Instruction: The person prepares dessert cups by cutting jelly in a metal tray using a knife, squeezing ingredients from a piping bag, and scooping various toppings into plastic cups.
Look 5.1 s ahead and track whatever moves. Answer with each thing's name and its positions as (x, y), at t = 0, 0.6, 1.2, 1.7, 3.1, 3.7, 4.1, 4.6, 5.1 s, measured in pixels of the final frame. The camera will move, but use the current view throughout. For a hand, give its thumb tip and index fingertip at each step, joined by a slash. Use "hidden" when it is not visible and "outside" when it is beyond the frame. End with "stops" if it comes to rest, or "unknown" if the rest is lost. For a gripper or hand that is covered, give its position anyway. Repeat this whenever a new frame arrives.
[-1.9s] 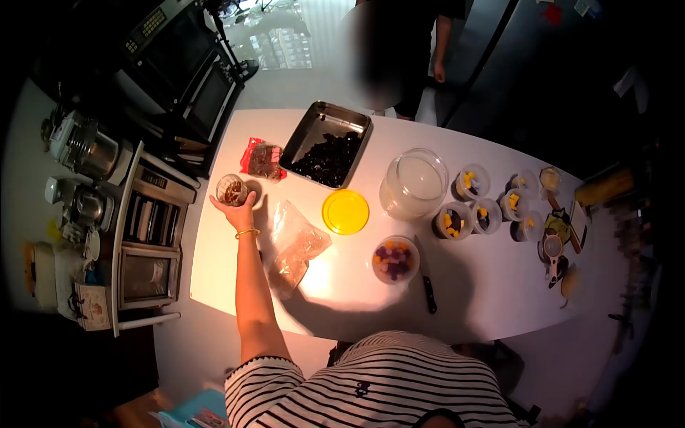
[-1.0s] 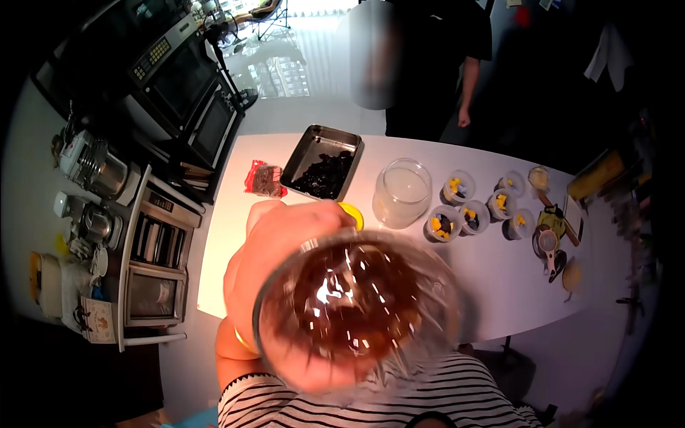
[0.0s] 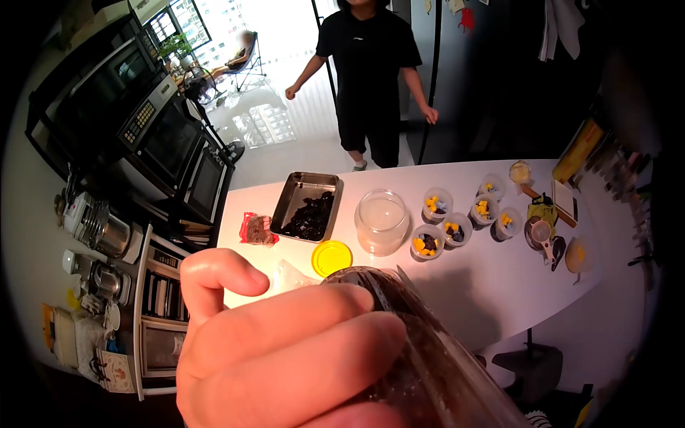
ribbed glass of brown drink: (417, 358) (440, 372) (402, 334) (258, 251) (282, 254) stops
clear measuring cup of purple and orange taro balls: (381, 285) (381, 285) (381, 285) (381, 285) (387, 286) (393, 287) (455, 275) (490, 266) (488, 266)
small pink strainer: (541, 232) (541, 232) (541, 232) (541, 232) (541, 232) (541, 232) (541, 231) (554, 227) (550, 225)
right hand: (466, 361)/(467, 362) (465, 361)/(466, 361) (467, 361)/(468, 362) (466, 366)/(467, 366) (506, 328)/(507, 327) (539, 284)/(540, 281) (543, 252)/(543, 252) (552, 252)/(551, 254) (545, 251)/(542, 252)

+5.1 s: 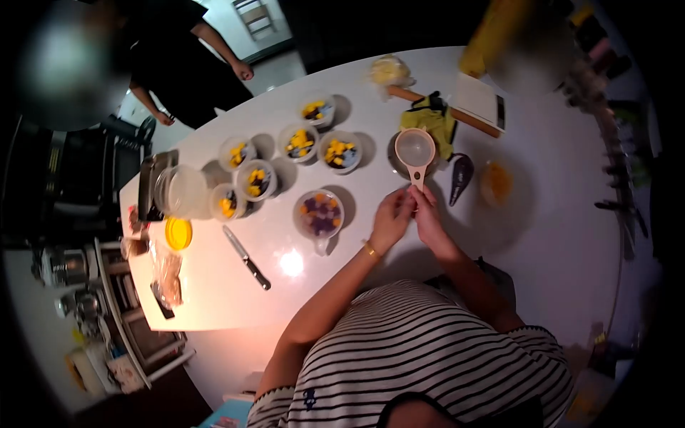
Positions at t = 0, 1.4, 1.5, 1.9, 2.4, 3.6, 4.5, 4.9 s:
small pink strainer: (415, 149) (317, 218) (314, 219) (305, 211) (310, 217) (310, 212) (305, 219) (302, 222)
left hand: (404, 199)/(403, 194) (300, 237)/(298, 244) (298, 238)/(298, 246) (289, 242)/(288, 243) (295, 235)/(292, 237) (292, 237)/(293, 237) (290, 240)/(290, 248) (292, 247)/(296, 255)
right hand: (413, 188)/(409, 188) (334, 232)/(343, 207) (333, 232)/(342, 207) (335, 229)/(342, 205) (333, 229)/(341, 206) (333, 230)/(341, 206) (333, 231)/(340, 208) (334, 249)/(334, 248)

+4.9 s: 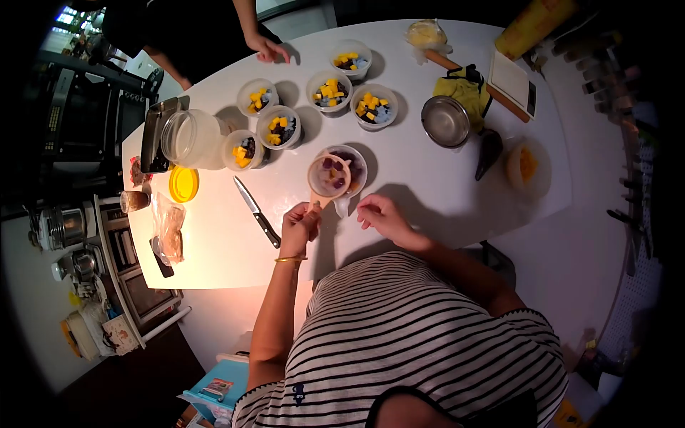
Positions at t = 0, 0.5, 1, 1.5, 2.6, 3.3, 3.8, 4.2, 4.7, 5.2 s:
small pink strainer: (330, 175) (332, 174) (340, 167) (336, 172) (342, 172) (350, 173) (343, 170) (342, 175) (337, 177) (335, 177)
black-handled knife: (257, 213) (257, 213) (253, 213) (255, 230) (289, 223) (286, 200) (284, 181) (280, 210) (298, 213) (299, 216)
left hand: (316, 203)/(319, 212) (321, 215)/(337, 219) (264, 228)/(252, 223) (262, 252)/(264, 248) (287, 249)/(281, 236) (313, 177)/(309, 169) (258, 195)/(264, 185) (267, 233)/(264, 218) (289, 236)/(287, 221) (287, 238)/(288, 227)
right hand: (360, 209)/(359, 208) (333, 214)/(329, 217) (357, 198)/(353, 203) (357, 199)/(356, 201) (371, 192)/(375, 193) (366, 181)/(367, 182) (368, 183)/(371, 191) (366, 194)/(366, 201) (359, 198)/(357, 205) (357, 198)/(358, 207)

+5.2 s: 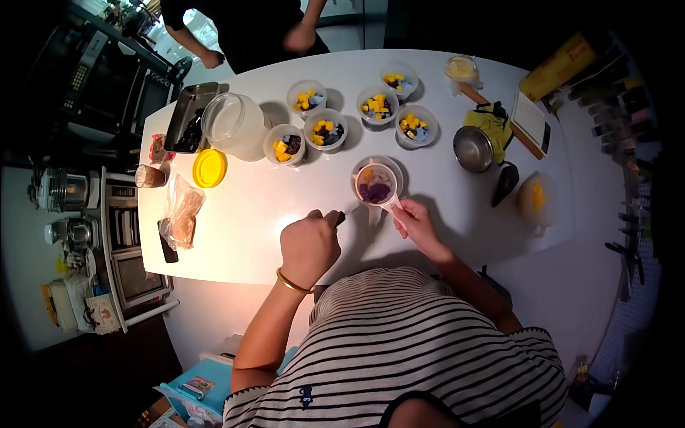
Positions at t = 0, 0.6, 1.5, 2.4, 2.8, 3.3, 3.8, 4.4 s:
black-handled knife: (345, 213) (353, 208) (339, 223) (270, 177) (247, 168) (253, 143) (261, 211) (286, 213)
left hand: (332, 232)/(334, 222) (337, 230)/(339, 217) (325, 235)/(321, 225) (279, 221)/(270, 200) (266, 206)/(251, 190) (266, 177)/(256, 166) (281, 245)/(277, 230) (309, 237)/(297, 226)

